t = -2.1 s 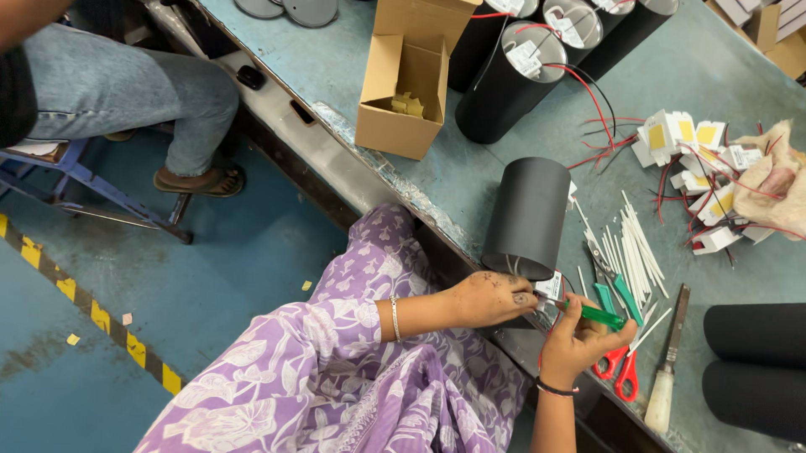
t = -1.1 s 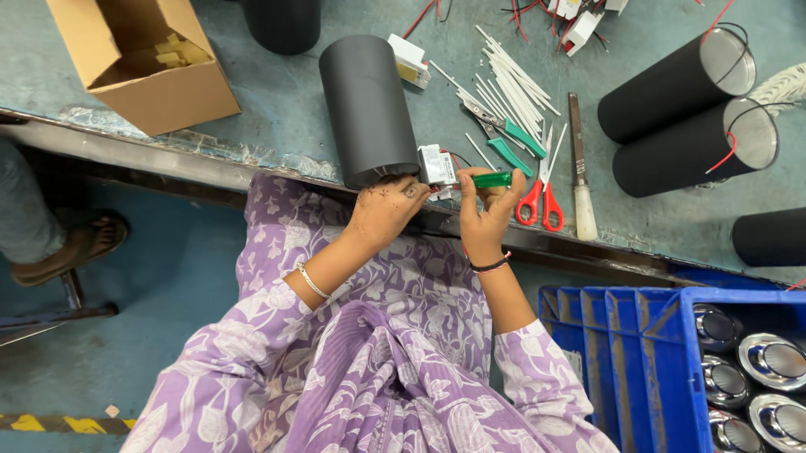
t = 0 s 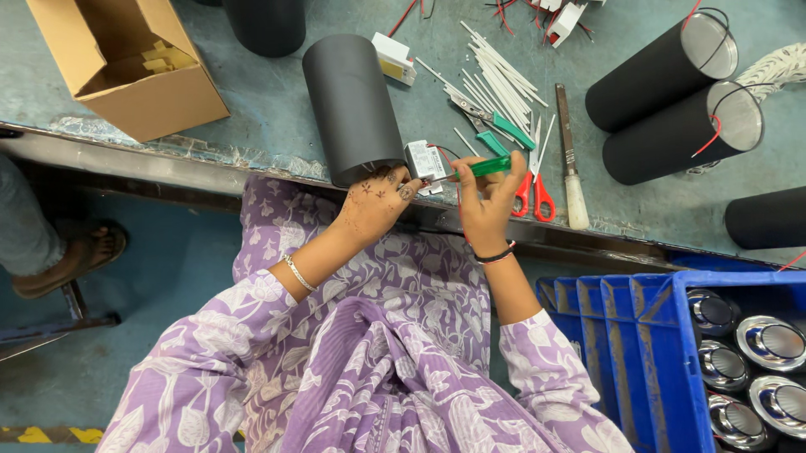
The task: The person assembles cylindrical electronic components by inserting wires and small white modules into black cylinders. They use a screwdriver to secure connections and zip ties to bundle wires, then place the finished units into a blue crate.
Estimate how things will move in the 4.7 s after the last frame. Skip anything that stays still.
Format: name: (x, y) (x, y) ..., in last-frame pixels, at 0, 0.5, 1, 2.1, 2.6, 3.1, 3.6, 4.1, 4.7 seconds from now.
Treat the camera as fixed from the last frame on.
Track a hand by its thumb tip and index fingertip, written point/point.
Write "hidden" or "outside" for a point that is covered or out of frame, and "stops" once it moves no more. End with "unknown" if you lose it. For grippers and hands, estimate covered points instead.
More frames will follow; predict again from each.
black cylindrical housing: (353, 109) (352, 108) (352, 108) (355, 106) (365, 107) (366, 106) (365, 112) (373, 104) (373, 104)
white driver module with red and black wires: (426, 164) (426, 163) (427, 163) (423, 157) (427, 159) (428, 159) (425, 147) (422, 193) (369, 224)
green screwdriver: (481, 169) (481, 169) (481, 171) (457, 176) (510, 157) (559, 140) (559, 126) stops
left hand: (406, 197)/(420, 180) (406, 196)/(418, 180) (405, 196)/(418, 180) (407, 196)/(418, 178) (406, 191)/(419, 176) (400, 189)/(421, 175) (407, 179)/(418, 173) (396, 213)/(399, 196) (365, 243)/(362, 213)
right hand: (464, 171)/(506, 148) (461, 172)/(504, 147) (462, 174)/(505, 148) (446, 176)/(478, 157) (487, 154)/(496, 139) (514, 169)/(504, 147) (412, 183)/(413, 148) (397, 212)/(405, 184) (378, 213)/(360, 202)

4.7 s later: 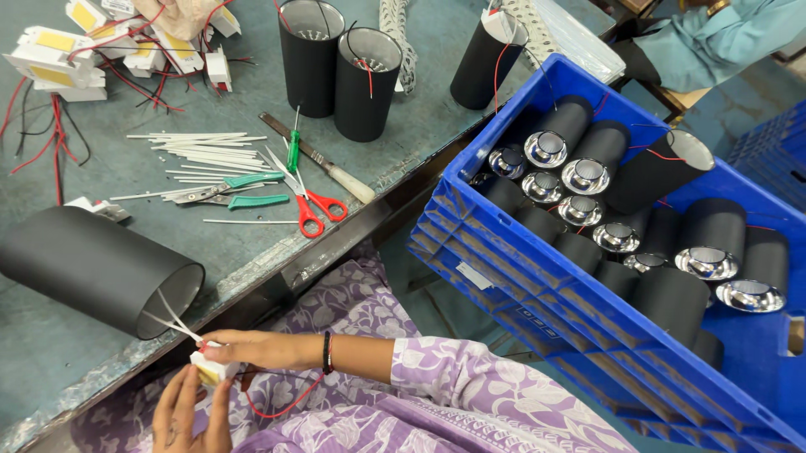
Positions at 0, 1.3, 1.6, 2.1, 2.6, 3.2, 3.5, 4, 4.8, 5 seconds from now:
black cylindrical housing: (101, 271) (101, 271) (101, 271) (101, 271) (101, 271) (101, 271) (101, 271) (109, 270) (204, 252) (214, 248)
white driver module with red and black wires: (214, 365) (224, 361) (231, 356) (242, 369) (240, 363) (246, 352) (247, 352) (245, 351) (204, 285) (196, 261)
yellow adhesive backing paper: (208, 374) hidden hidden (204, 409) hidden hidden hidden hidden hidden hidden
left hand: (226, 383)/(193, 367) (210, 377)/(203, 366) (213, 375)/(211, 371) (183, 419)/(178, 421) outside outside outside (188, 369)/(180, 352) (159, 281)/(154, 272) (136, 271)/(131, 254)
right hand: (210, 352)/(193, 352) (247, 374)/(240, 362) (254, 370)/(244, 355) (264, 378)/(251, 364) (263, 368)/(250, 356) (269, 354)/(251, 347) (271, 352)/(250, 343) (260, 365)/(232, 340) (224, 314)/(187, 264) (218, 290)/(191, 247)

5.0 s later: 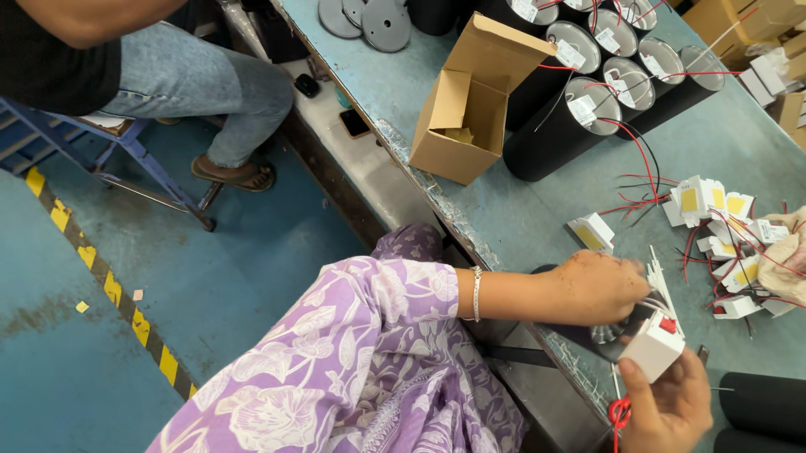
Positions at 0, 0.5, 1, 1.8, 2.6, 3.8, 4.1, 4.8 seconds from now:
black cylindrical housing: (586, 321) (581, 299) (582, 303) (594, 292) (596, 291) (598, 280) (591, 284) (589, 286)
white driver module with red and black wires: (652, 347) (657, 307) (641, 275) (620, 271) (625, 278) (622, 263) (617, 273) (619, 271)
left hand: (627, 302)/(633, 296) (616, 276)/(654, 272) (617, 280)/(648, 248) (620, 292)/(621, 275) (627, 325)/(608, 294) (601, 301)/(591, 288) (603, 314)/(590, 291) (610, 321)/(613, 288)
right hand: (625, 362)/(663, 344) (644, 323)/(668, 306) (626, 289)/(642, 276) (639, 330)/(636, 298) (612, 333)/(623, 303) (604, 308)/(620, 301) (601, 312)/(615, 307) (585, 310)/(612, 302)

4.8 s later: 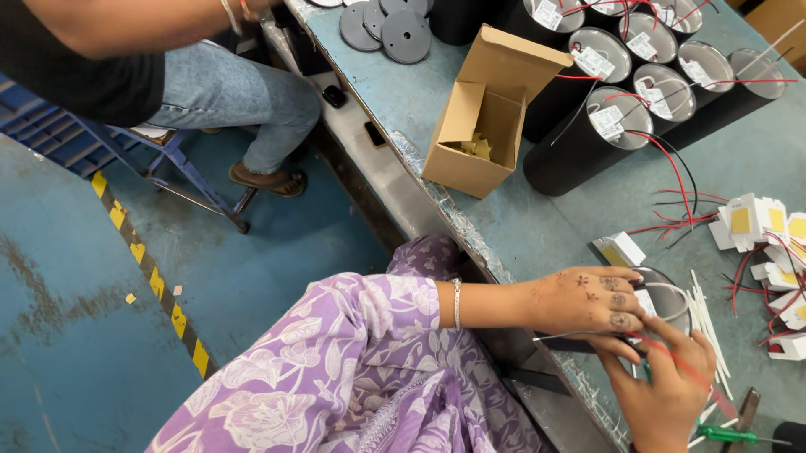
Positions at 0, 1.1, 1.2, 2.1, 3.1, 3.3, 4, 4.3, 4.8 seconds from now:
white driver module with red and black wires: (642, 307) (644, 314) (645, 317) (646, 313) (647, 313) (640, 319) (641, 312) (635, 314) (646, 324)
left hand: (628, 364)/(635, 326) (630, 369)/(640, 334) (629, 369)/(641, 335) (633, 361)/(640, 331) (635, 350)/(634, 336) (634, 351)/(632, 338) (622, 334)/(622, 323) (624, 335)/(617, 327) (662, 295)/(643, 291)
right hand: (604, 347)/(635, 340) (609, 349)/(632, 339) (607, 351)/(630, 340) (608, 339)/(631, 347) (622, 337)/(632, 348) (623, 337)/(629, 348) (611, 335)/(628, 342) (599, 331)/(620, 349) (591, 331)/(626, 359)

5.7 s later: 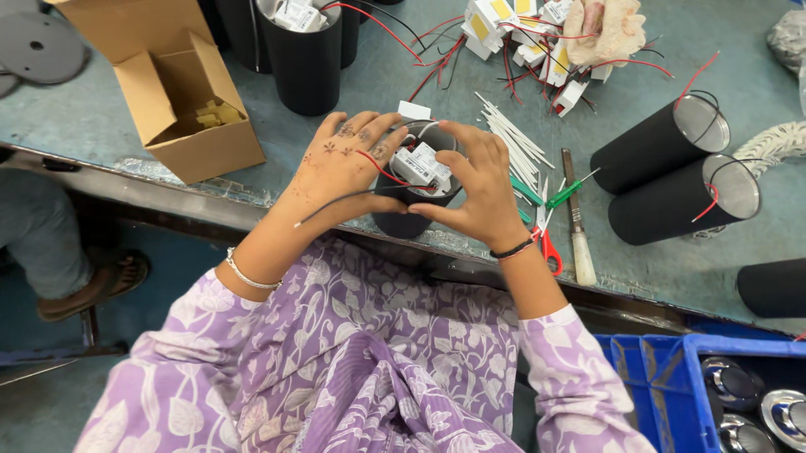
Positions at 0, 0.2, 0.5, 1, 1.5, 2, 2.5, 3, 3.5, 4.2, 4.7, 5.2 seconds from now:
black cylindrical housing: (414, 180) (417, 174) (421, 165) (425, 153) (426, 162) (416, 173) (414, 169) (410, 175) (415, 172) (403, 180) (448, 154) (439, 145)
white driver module with red and black wires: (421, 167) (427, 164) (431, 159) (429, 150) (429, 155) (423, 166) (424, 165) (419, 166) (423, 167) (413, 169) (452, 147) (442, 144)
left hand: (402, 210)/(404, 128) (404, 208)/(410, 129) (404, 201)/(406, 130) (399, 187)/(399, 131) (407, 204)/(421, 126) (409, 226)/(399, 143) (408, 222)/(396, 147) (410, 220)/(392, 150) (410, 224)/(395, 154) (400, 229)/(381, 153) (452, 183)/(425, 128) (434, 177)/(429, 124)
right hand: (412, 207)/(441, 163) (413, 205)/(442, 153) (417, 200)/(448, 143) (412, 196)/(439, 134) (413, 207)/(444, 151) (413, 211)/(453, 167) (410, 212)/(456, 170) (406, 211)/(459, 174) (407, 211)/(461, 175) (415, 215)/(445, 177) (445, 212)/(487, 167) (426, 202)/(468, 166)

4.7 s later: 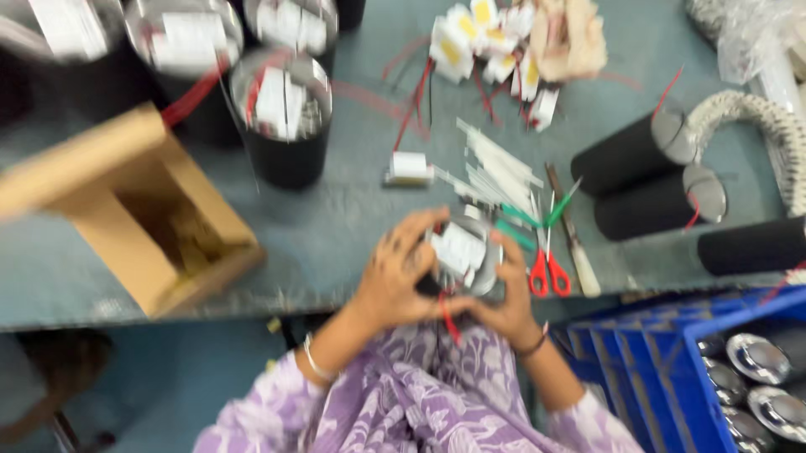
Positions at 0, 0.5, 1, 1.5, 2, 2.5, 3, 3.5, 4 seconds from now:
black cylindrical housing: (456, 258) (442, 246) (437, 254) (435, 253) (433, 258) (436, 255) (435, 258) (437, 263) (436, 270)
white driver module with red and black wires: (458, 250) (445, 243) (439, 249) (445, 250) (444, 268) (444, 266) (445, 264) (447, 263) (447, 272)
left hand: (472, 297)/(436, 253) (450, 287)/(434, 239) (436, 294)/(445, 275) (458, 267)/(458, 248) (480, 248)/(486, 233) (478, 249)/(480, 231) (465, 241)/(471, 229) (493, 238)/(504, 221) (488, 226)/(499, 209)
right hand: (459, 302)/(493, 258) (437, 293)/(472, 255) (432, 292)/(468, 256) (431, 294)/(467, 258) (431, 301)/(465, 259) (431, 302)/(467, 256) (432, 299)/(469, 258) (431, 296)/(469, 258) (429, 300)/(461, 255)

